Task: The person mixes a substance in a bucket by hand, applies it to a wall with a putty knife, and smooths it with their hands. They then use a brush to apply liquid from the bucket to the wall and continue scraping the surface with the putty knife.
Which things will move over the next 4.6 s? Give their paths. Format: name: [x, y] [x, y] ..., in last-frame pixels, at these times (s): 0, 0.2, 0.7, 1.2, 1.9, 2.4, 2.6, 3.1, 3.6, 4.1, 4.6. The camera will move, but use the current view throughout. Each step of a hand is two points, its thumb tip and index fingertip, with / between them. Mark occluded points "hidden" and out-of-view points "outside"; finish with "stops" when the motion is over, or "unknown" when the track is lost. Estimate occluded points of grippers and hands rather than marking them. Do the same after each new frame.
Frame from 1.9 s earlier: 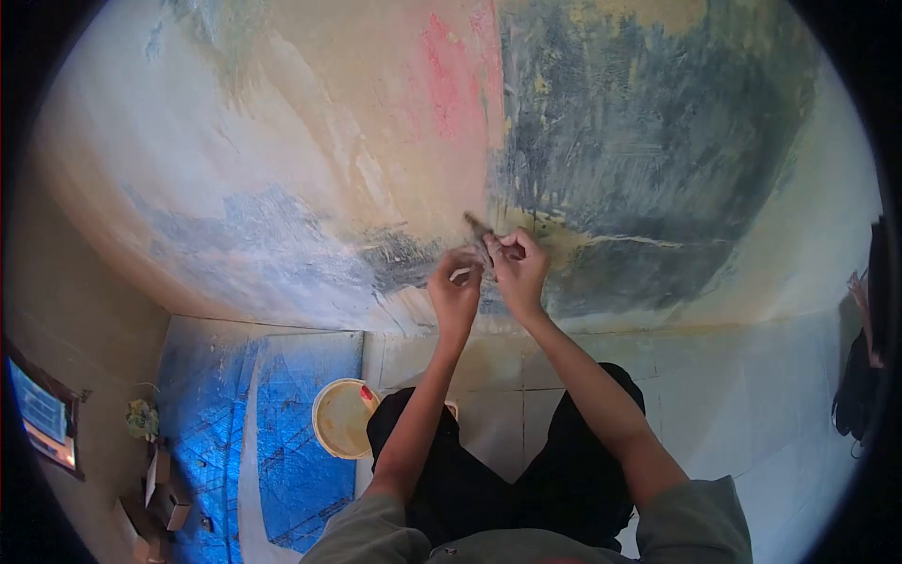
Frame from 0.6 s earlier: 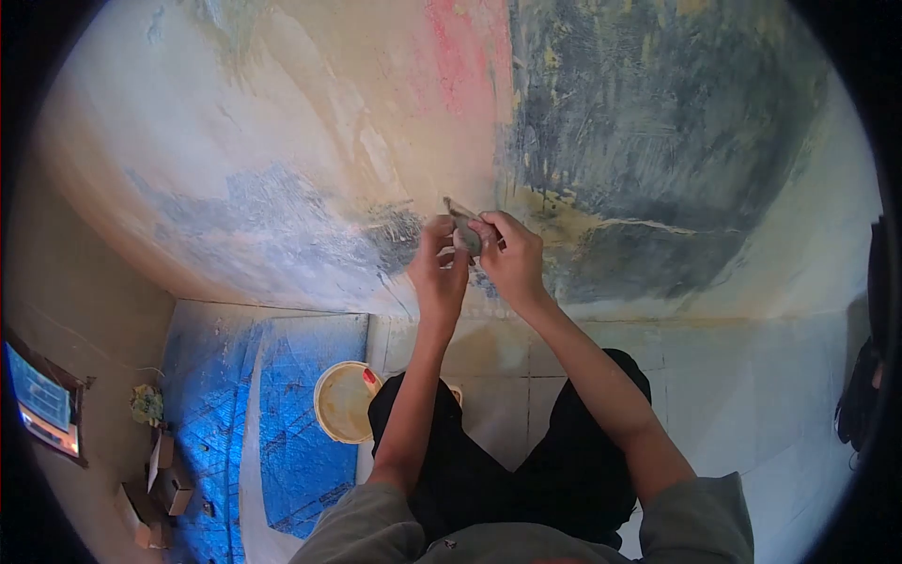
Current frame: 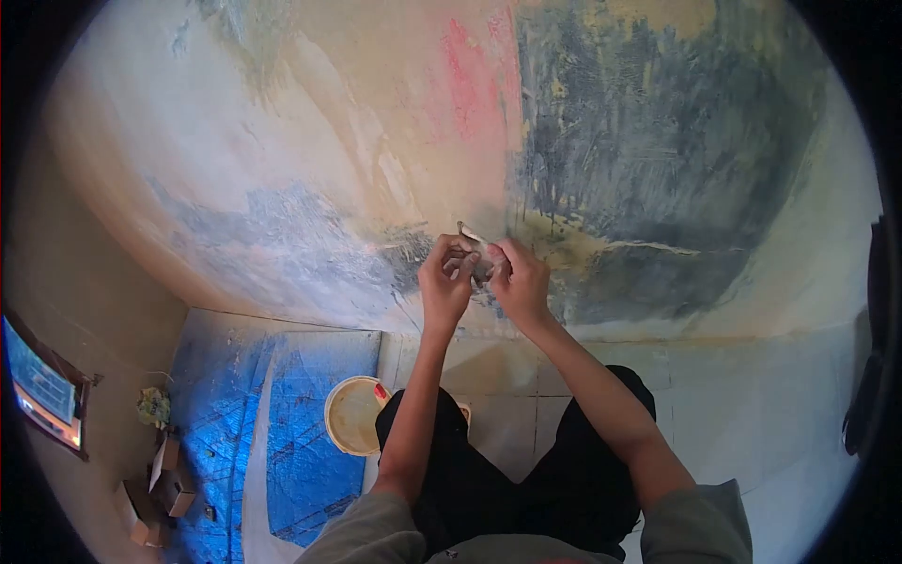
crumpled gray-brown rag: [478, 254] [474, 252] [439, 97] [453, 96] [399, 23] [482, 125] [409, 45] [477, 166] [457, 98] [492, 128] [493, 119]
left hand: [473, 254]/[470, 246] [475, 252]/[473, 245] [434, 105]/[426, 90] [433, 88]/[431, 88] [400, 57]/[416, 43] [439, 109]/[453, 105] [403, 64]/[406, 55] [430, 141]/[446, 137] [442, 130]/[457, 119] [460, 138]/[477, 133] [475, 143]/[491, 135]
right hand: [500, 248]/[496, 247] [491, 246]/[490, 244] [495, 250]/[492, 244] [487, 261]/[485, 259] [496, 272]/[496, 269] [496, 271]/[496, 270] [488, 274]/[488, 273] [481, 282]/[479, 280] [481, 279]/[481, 277] [476, 285]/[476, 284] [478, 286]/[478, 284]

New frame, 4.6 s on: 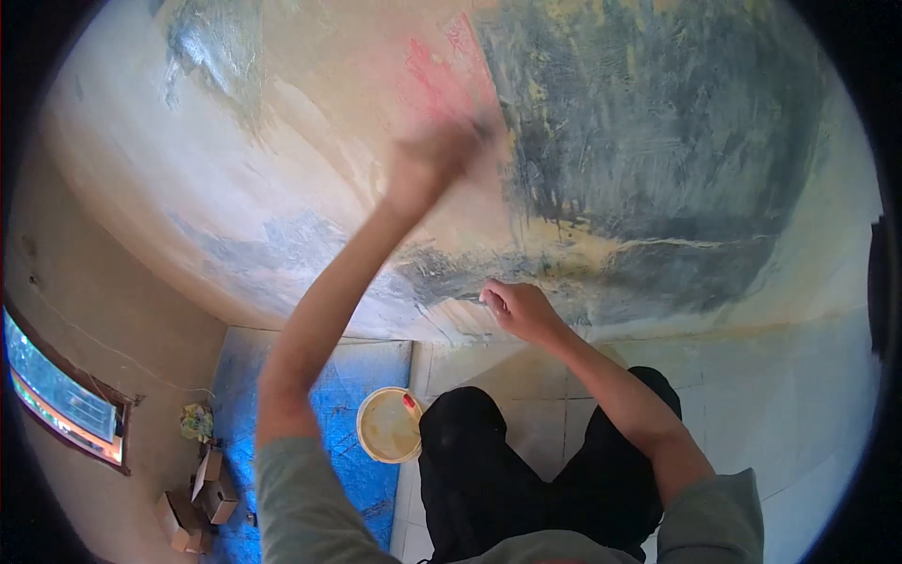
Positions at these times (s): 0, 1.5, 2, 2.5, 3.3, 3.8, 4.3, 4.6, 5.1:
crumpled gray-brown rag: [476, 133] [399, 33] [509, 112] outside [432, 85] [471, 138] [448, 117] [402, 69] [467, 184]
left hand: [462, 159]/[476, 150] [412, 79]/[420, 64] [459, 102]/[469, 93] [381, 38]/[387, 25] [427, 91]/[436, 82] [421, 135]/[427, 128] [414, 132]/[413, 127] [383, 92]/[390, 84] [453, 188]/[451, 190]
right hand: [489, 298]/[489, 296] [486, 303]/[485, 300] [487, 306]/[487, 304] [490, 308]/[490, 306] [496, 304]/[500, 304] [489, 314]/[491, 313] [487, 318]/[491, 319] [491, 306]/[495, 307] [501, 316]/[501, 315]

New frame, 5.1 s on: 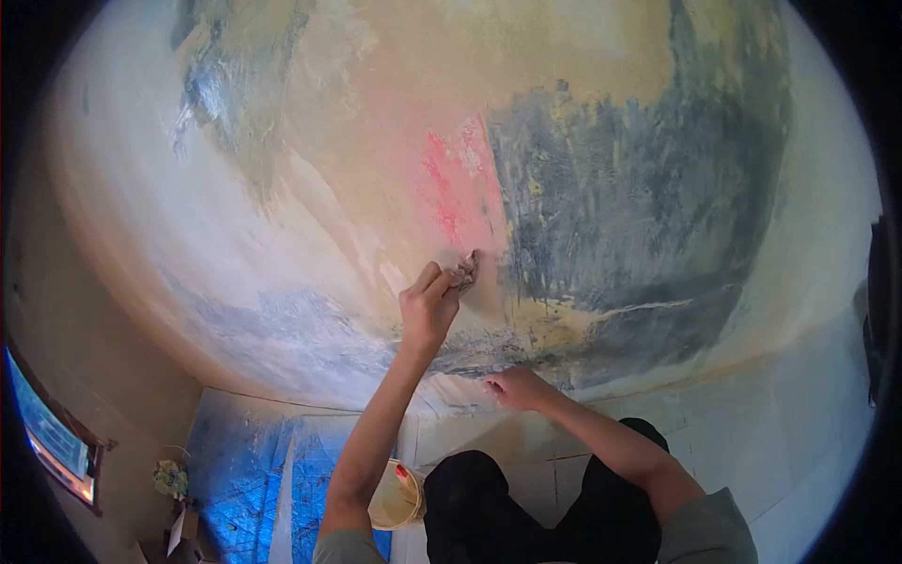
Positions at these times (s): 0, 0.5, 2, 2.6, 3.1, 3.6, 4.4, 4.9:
crumpled gray-brown rag: [467, 269] hidden [503, 392] [509, 397] [514, 402] [541, 419] hidden hidden
cream paintbrush with red-tipped handle: [406, 482] [406, 482] [387, 496] [377, 487] hidden hidden [384, 492] [387, 482]
left hand: [453, 273]/[453, 276] [461, 270]/[453, 271] [501, 395]/[498, 388] [519, 402]/[517, 398] [513, 408]/[508, 401] [535, 422]/[533, 417] [550, 442]/[549, 436] [553, 438]/[547, 437]
right hand: [492, 387]/[491, 387] [482, 400]/[484, 396] [393, 488]/[395, 484] [389, 483]/[384, 478] [374, 496]/[368, 483] [367, 491]/[364, 485] [397, 476]/[395, 472] [402, 469]/[402, 463]

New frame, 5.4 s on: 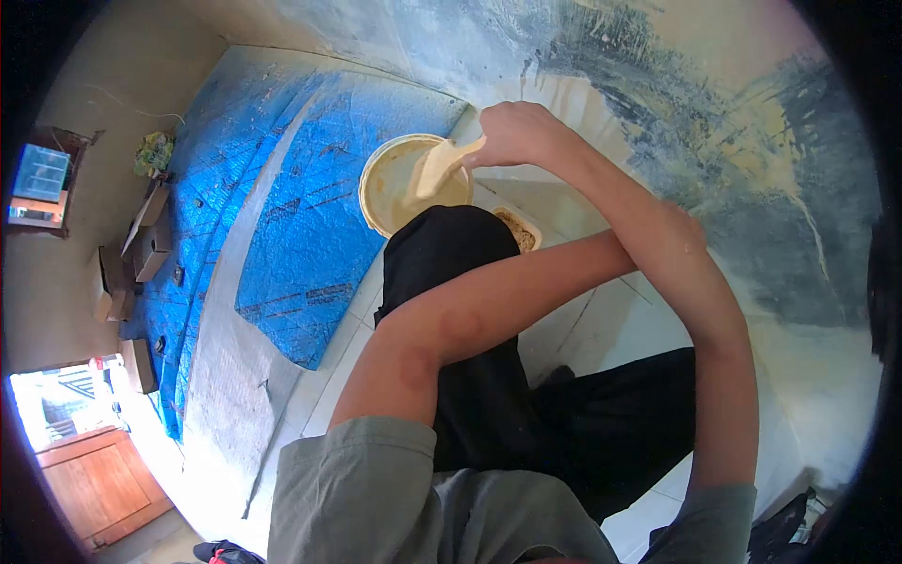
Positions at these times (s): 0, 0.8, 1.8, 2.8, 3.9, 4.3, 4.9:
cream paintbrush with red-tipped handle: [443, 164] [437, 166] hidden hidden hidden [811, 83] [777, 99]
left hand: [686, 257]/[680, 249] [688, 261]/[681, 254] [695, 314]/[689, 300] [692, 331]/[688, 316] [692, 329]/[688, 314] [682, 317]/[685, 304] [618, 303]/[633, 288]
right hand: [476, 160]/[504, 150] [465, 169]/[510, 169] unknown

